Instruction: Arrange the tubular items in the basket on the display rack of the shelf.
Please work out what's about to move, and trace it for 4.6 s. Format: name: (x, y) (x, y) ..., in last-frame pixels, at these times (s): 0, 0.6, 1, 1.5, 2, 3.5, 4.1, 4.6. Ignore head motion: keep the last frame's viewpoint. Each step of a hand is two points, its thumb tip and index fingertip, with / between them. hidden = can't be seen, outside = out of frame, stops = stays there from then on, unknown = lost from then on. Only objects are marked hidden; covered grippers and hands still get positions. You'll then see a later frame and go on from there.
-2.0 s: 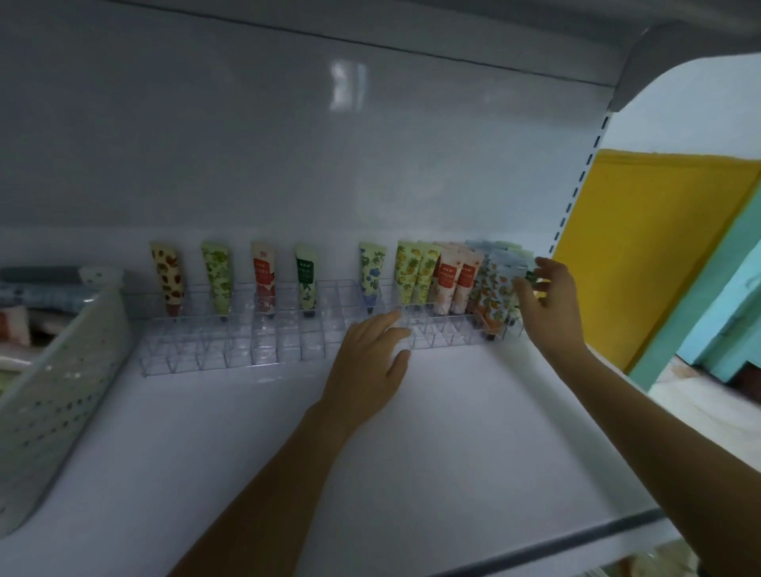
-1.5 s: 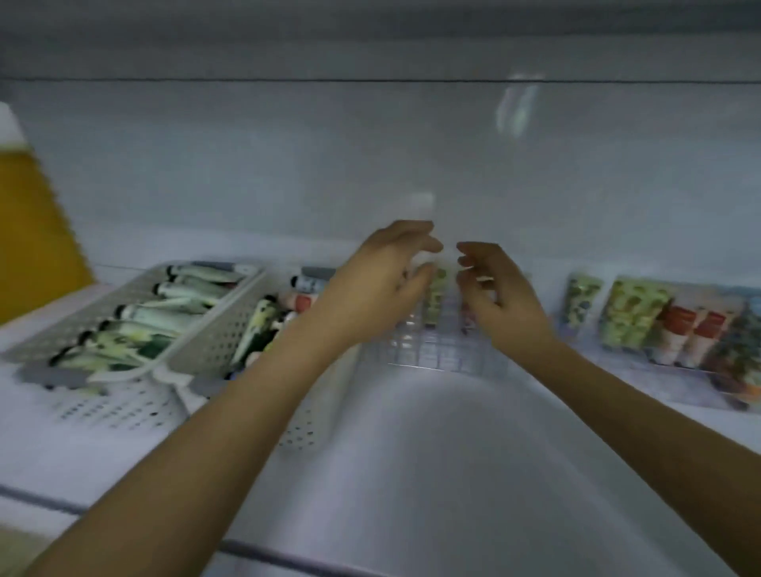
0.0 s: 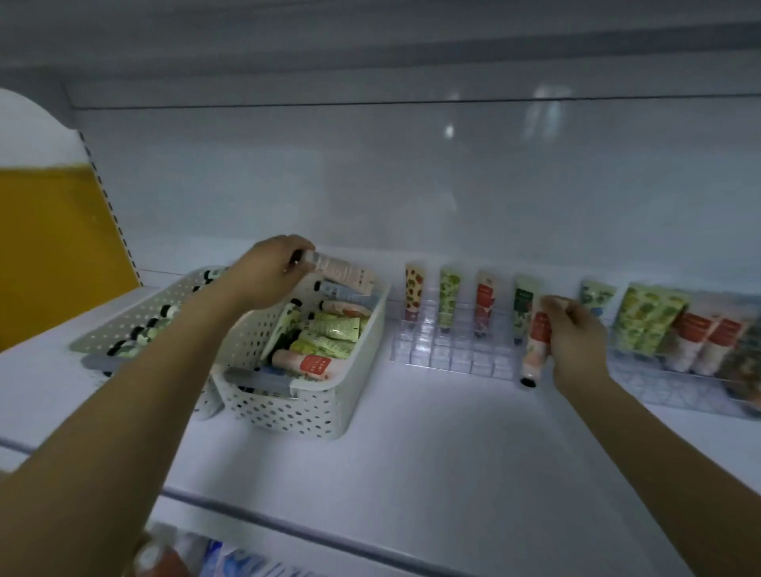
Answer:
pink hand cream tube with red label: (537, 345) (626, 378) (660, 376) (669, 387) outside (710, 343) stops
pink hand cream tube with red label: (339, 271) (562, 312) (615, 357) (623, 371) (624, 358) (734, 359) (758, 347) (742, 355)
left hand: (312, 254)/(315, 251) (558, 336)/(573, 346) (587, 362)/(622, 388) (632, 382)/(650, 392) (629, 371)/(646, 370) (655, 400)/(646, 376) (647, 417)/(645, 380) (648, 416)/(646, 379)
right hand: (546, 300)/(538, 302) (612, 374)/(611, 378) (647, 367)/(632, 362) (651, 377)/(644, 377) (746, 331)/(750, 326) (738, 352)/(750, 340) outside outside

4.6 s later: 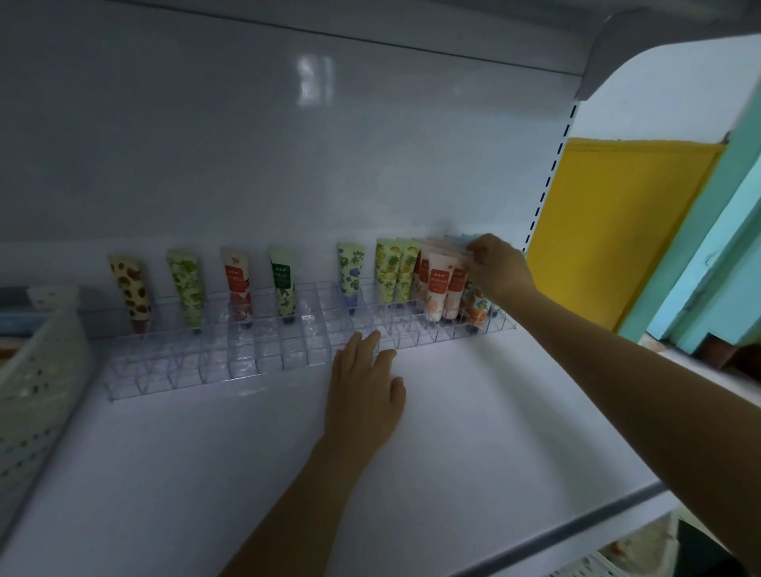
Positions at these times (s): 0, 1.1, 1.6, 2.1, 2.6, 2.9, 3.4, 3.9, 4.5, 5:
pink hand cream tube with red label: outside outside outside (10, 294) (230, 335) (335, 346) (468, 335) (435, 331) (466, 279) (451, 286)
pink hand cream tube with red label: outside outside outside outside outside (272, 308) (419, 322) (401, 323) (404, 322) (408, 323)
left hand: (398, 363)/(394, 328) outside outside outside outside (274, 322)/(275, 313) (420, 338)/(415, 325) (408, 332)/(406, 321) stops
right hand: (472, 256)/(468, 245) outside (8, 344)/(19, 336) (46, 270)/(32, 277) (238, 290)/(247, 269) (335, 307)/(345, 286) (477, 303)/(486, 313) (431, 327)/(438, 309) (467, 277)/(477, 263) (452, 291)/(460, 271)

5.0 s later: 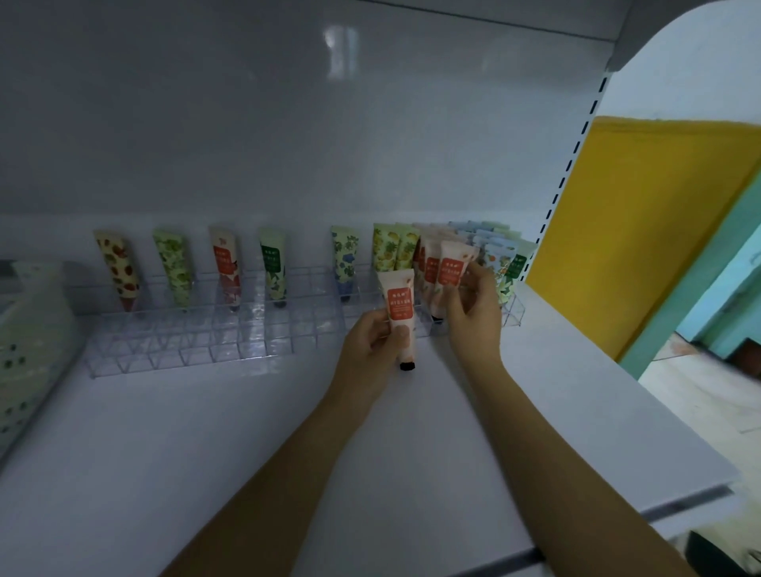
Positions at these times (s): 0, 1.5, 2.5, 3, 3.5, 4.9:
pink hand cream tube with red label: (401, 314) (484, 278) (466, 292) stops
left hand: (403, 326)/(403, 313) (433, 364)/(436, 338) (321, 297)/(330, 284) outside outside outside
right hand: (450, 283)/(461, 261) (489, 278)/(493, 267) (409, 235)/(419, 199) outside outside outside

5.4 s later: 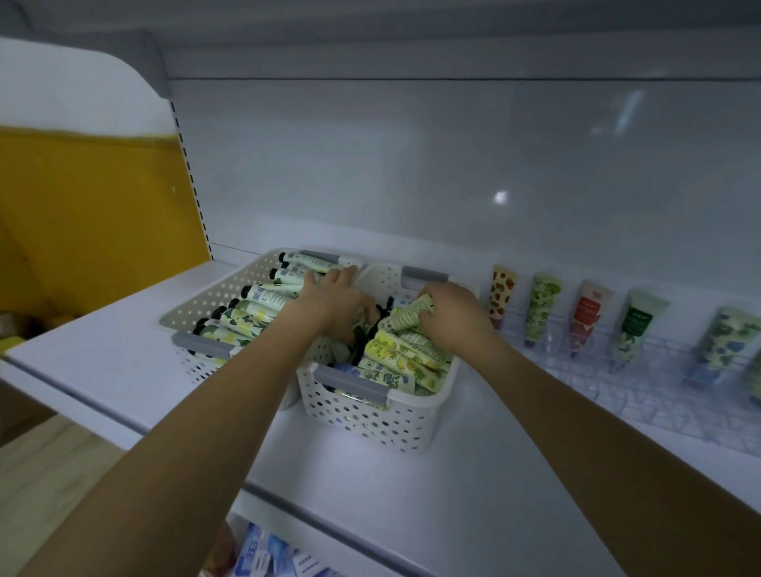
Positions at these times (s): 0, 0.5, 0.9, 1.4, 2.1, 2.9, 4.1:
yellow-green patterned hand cream tube: (407, 314) (407, 314) (456, 280) (499, 307) (654, 414) outside outside
pale green tube with dark green label: (363, 319) (364, 320) (365, 314) (366, 306) (590, 346) outside (724, 388)
left hand: (353, 340)/(373, 314) (354, 338)/(376, 303) (355, 320)/(358, 297) (352, 293)/(353, 280) (593, 285)/(593, 303) outside (741, 395)/(759, 390)
right hand: (429, 308)/(421, 299) (427, 305)/(421, 295) (481, 281)/(477, 272) (525, 307)/(514, 302) (651, 353)/(613, 356) outside outside

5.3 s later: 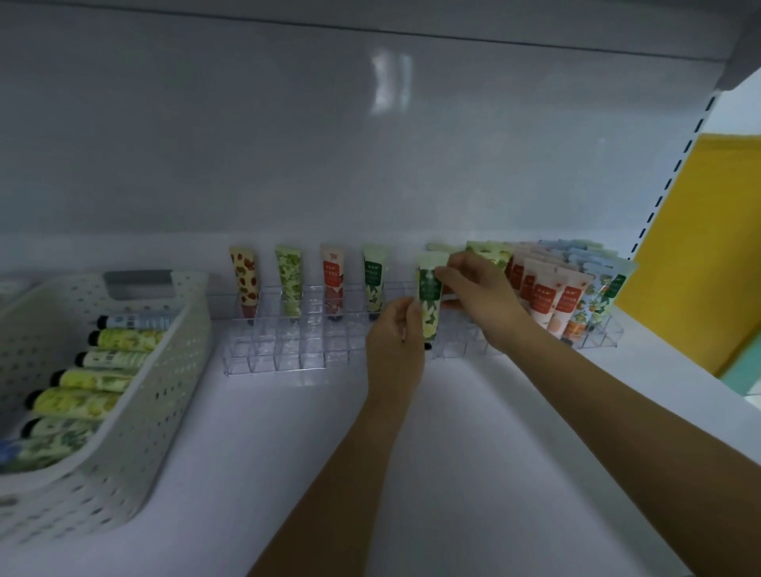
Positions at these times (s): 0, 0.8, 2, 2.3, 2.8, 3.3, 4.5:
pale green tube with dark green label: (429, 297) (399, 262) (395, 279) stops
yellow floral hand cream tube: (77, 403) (77, 403) (77, 403) (77, 403) (92, 410) (41, 351) (489, 315)
yellow floral hand cream tube: (95, 381) (95, 381) (95, 381) (95, 381) (118, 384) (56, 322) (553, 359)
left hand: (412, 300)/(418, 297) (428, 375)/(410, 341) (166, 225)/(171, 187) (51, 352)/(86, 331) (73, 408)/(101, 380) (2, 355)/(33, 329) (486, 326)/(492, 336)
right hand: (434, 269)/(441, 274) (414, 239)/(416, 234) (225, 231)/(219, 225) (87, 315)/(91, 299) (131, 391)/(135, 367) (67, 292)/(92, 288) (561, 333)/(544, 328)

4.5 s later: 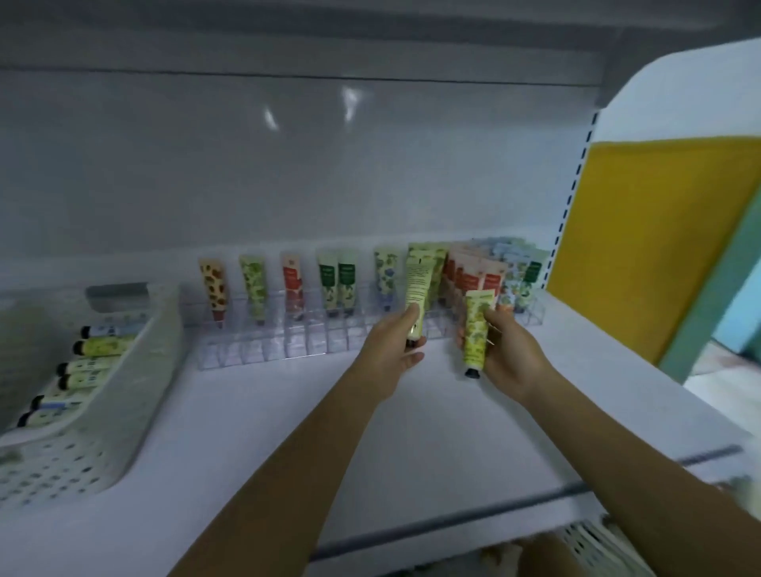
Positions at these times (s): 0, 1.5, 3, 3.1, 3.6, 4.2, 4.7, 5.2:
yellow floral hand cream tube: (416, 297) (403, 302) (410, 298) (417, 296) (433, 270) (431, 285) (416, 295) (416, 295)
yellow floral hand cream tube: (476, 332) (464, 269) (432, 286) (432, 286) hidden hidden hidden hidden
left hand: (418, 308)/(424, 317) (410, 312)/(417, 301) (413, 308)/(421, 298) (419, 308)/(428, 300) (416, 339)/(408, 309) (416, 340)/(408, 310) (365, 297)/(363, 275) (66, 290)/(91, 265)
right hand: (482, 311)/(469, 308) (474, 255)/(481, 232) (413, 263)/(404, 261) (423, 258)/(413, 256) (455, 233)/(445, 231) (442, 252)/(434, 251) (361, 228)/(356, 220) (114, 292)/(114, 285)

